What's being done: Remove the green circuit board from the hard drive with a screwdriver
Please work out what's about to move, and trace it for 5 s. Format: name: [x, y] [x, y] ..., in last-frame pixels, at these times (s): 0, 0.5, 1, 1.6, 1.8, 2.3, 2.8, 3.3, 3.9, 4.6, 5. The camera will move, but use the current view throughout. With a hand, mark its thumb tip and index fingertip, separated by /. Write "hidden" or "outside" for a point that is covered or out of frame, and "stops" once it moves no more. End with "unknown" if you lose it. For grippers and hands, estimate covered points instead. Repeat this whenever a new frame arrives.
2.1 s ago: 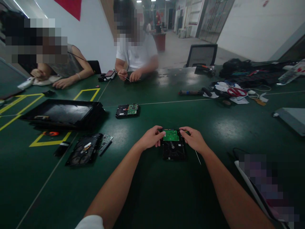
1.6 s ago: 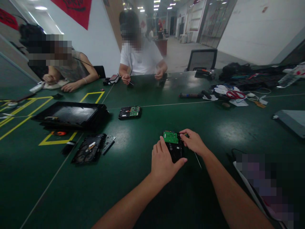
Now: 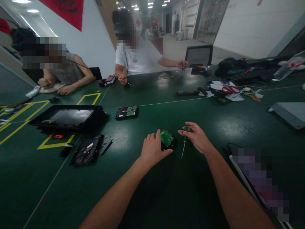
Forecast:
black hard drive with green circuit board: [165, 142] [168, 150] stops
yellow and black screwdriver: [185, 137] [180, 138] [185, 141] [183, 136] [185, 138] [185, 138] [184, 138] [180, 126] [168, 120] stops
left hand: [171, 150]/[160, 130] [161, 142]/[159, 134] [166, 148]/[167, 132] [166, 146]/[166, 133] [166, 146]/[166, 133] [164, 139]/[163, 131] stops
right hand: [183, 131]/[186, 123] [180, 131]/[181, 124] [180, 130]/[180, 127] [184, 124]/[186, 124] [184, 125]/[184, 125] [184, 126]/[184, 126] [183, 126]/[183, 126] [181, 123]/[187, 114] [166, 123]/[168, 114] [168, 124]/[167, 117] [167, 124]/[166, 118]

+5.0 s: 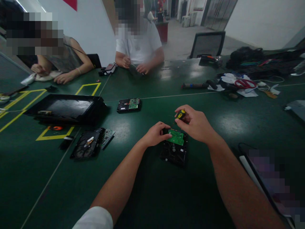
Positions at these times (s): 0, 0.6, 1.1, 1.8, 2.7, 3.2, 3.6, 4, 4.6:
yellow and black screwdriver: [178, 117] [177, 118] [177, 119] [175, 121] [172, 125] [172, 124] [172, 125] [173, 123] [173, 121]
right hand: [176, 121]/[175, 114] [175, 122]/[174, 115] [176, 122]/[174, 115] [173, 121]/[169, 116] [172, 119]/[171, 117] [174, 116]/[171, 117] [173, 117]/[171, 119] [175, 116]/[172, 119] [176, 114]/[173, 115]

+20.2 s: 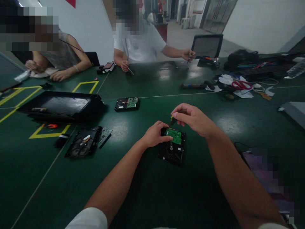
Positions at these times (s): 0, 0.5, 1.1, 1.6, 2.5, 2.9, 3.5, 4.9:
yellow and black screwdriver: [173, 120] [172, 119] [172, 120] [171, 121] [171, 120] [171, 120] [175, 119] [181, 125]
right hand: [172, 114]/[173, 115] [174, 111]/[168, 113] [174, 114]/[171, 114] [173, 115]/[169, 117] [173, 115]/[168, 117] [168, 115]/[171, 111] [174, 121]/[176, 110] [179, 128]/[192, 117]

